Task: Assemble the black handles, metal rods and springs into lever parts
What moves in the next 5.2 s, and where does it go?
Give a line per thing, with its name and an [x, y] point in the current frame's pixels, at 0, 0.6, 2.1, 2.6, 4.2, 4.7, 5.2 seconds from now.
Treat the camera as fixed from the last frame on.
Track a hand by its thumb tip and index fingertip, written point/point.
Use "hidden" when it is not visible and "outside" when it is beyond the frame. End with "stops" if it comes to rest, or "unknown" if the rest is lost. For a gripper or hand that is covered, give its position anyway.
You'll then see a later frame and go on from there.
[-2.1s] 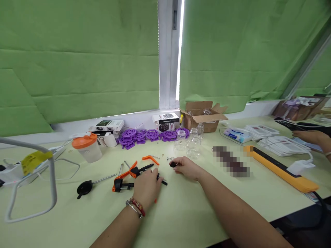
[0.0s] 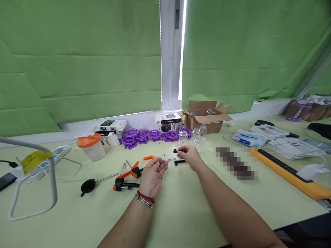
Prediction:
black tube handle: [176, 151] [178, 163] [181, 162] stops
black head with metal rod: hidden hidden hidden hidden [148, 177] [152, 178] [158, 175]
orange lever: hidden hidden hidden hidden [149, 187] [154, 189] [160, 187]
small metal spring: hidden hidden hidden [167, 165] [171, 158] stops
left hand: [159, 163]/[160, 160] [157, 162]/[157, 159] [164, 162]/[163, 165] [164, 160]/[165, 167] unknown
right hand: [177, 151]/[178, 151] [184, 173]/[184, 169] unknown

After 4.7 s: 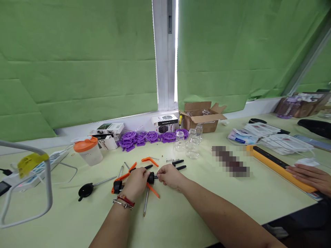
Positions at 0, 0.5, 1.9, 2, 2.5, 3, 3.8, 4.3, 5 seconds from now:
black head with metal rod: [151, 178] [156, 175] [159, 172] [160, 173] [159, 175] [170, 156] [173, 154] [133, 197] [110, 201]
orange lever: [153, 189] [158, 187] [161, 187] [161, 187] [160, 181] [156, 173] [137, 175] [88, 163] [114, 169]
left hand: [150, 172]/[150, 178] [157, 169]/[154, 173] [155, 166]/[152, 172] [153, 166]/[151, 171] [151, 164]/[151, 169] [145, 161]/[143, 165] [133, 156]/[131, 160] [77, 160]/[74, 169] [96, 160]/[95, 164]
right hand: [157, 176]/[157, 178] [159, 173]/[159, 173] [155, 179]/[156, 175] [156, 178]/[157, 175] [157, 171]/[157, 172] [170, 151]/[170, 155] [176, 147]/[175, 152] [132, 214]/[132, 194] [133, 191]/[127, 193]

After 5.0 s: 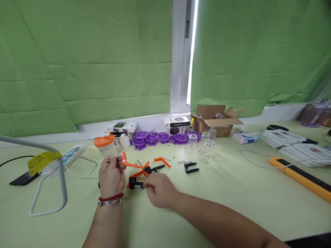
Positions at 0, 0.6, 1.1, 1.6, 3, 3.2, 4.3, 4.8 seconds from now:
black head with metal rod: [128, 195] [111, 196] stops
orange lever: [131, 165] [194, 178] [179, 188] [179, 187] [179, 187] [179, 187] [177, 194] hidden
orange lever: [163, 160] [163, 160] [163, 160] hidden [162, 167] [161, 159] [134, 162] [134, 162]
thin metal pin: [117, 158] [160, 158] [162, 159] [164, 161] stops
left hand: [117, 154]/[116, 158] [159, 155]/[156, 163] [163, 156]/[161, 158] [157, 161]/[157, 159] [154, 169]/[157, 169] [155, 158]/[157, 161] [176, 180]/[177, 179] unknown
right hand: [149, 187]/[143, 189] [181, 161]/[182, 162] [180, 183]/[174, 175] [176, 180]/[178, 179] [176, 180]/[179, 179] [177, 180]/[179, 180] [172, 185]/[175, 187] [169, 186]/[167, 185]

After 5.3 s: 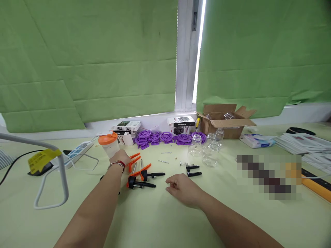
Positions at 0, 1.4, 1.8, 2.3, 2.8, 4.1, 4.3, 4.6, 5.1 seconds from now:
black and orange lever assembly: [131, 182] [161, 188] [153, 185] [153, 186] [153, 185] [148, 185] stops
right hand: [171, 189]/[179, 190] [180, 162]/[182, 170] [177, 167]/[175, 170] [175, 166]/[178, 177] [174, 169]/[177, 174] [179, 158]/[179, 158] [181, 160]/[178, 159] [181, 157]/[177, 155] [171, 169]/[168, 168]

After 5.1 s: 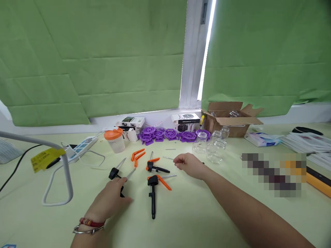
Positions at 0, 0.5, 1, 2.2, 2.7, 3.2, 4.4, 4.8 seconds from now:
black head with metal rod: [120, 189] [153, 183] [152, 182] [123, 176] [121, 177] [119, 178] [117, 180] [117, 180]
left hand: [128, 196]/[126, 181] [155, 197]/[160, 182] [158, 199]/[157, 180] [135, 179]/[129, 174] [134, 181]/[127, 177] [133, 180]/[125, 173] [148, 171]/[150, 161] [146, 166]/[144, 160]
right hand: [177, 165]/[174, 164] [168, 157]/[171, 167] [172, 160]/[172, 163] [186, 150]/[184, 148] [185, 153]/[184, 153] [187, 155]/[184, 152] [167, 164]/[165, 166] [161, 169]/[162, 172]

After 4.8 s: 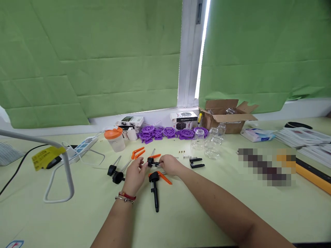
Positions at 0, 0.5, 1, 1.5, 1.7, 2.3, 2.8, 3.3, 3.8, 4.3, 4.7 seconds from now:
black and orange lever assembly: [151, 161] [153, 153] [165, 148] [168, 149] [168, 149] [166, 152] stops
left hand: [146, 163]/[145, 158] [168, 172]/[152, 146] [180, 173]/[162, 140] [176, 170]/[169, 143] [176, 167]/[170, 144] [170, 164]/[170, 148] stops
right hand: [161, 165]/[161, 169] [163, 163]/[162, 164] [173, 159]/[171, 162] [175, 161]/[171, 162] [175, 159]/[171, 158] [173, 161]/[168, 158] [173, 163]/[168, 159] [173, 164]/[167, 159] [172, 161]/[167, 160] [170, 159]/[167, 161] [169, 159]/[169, 163]

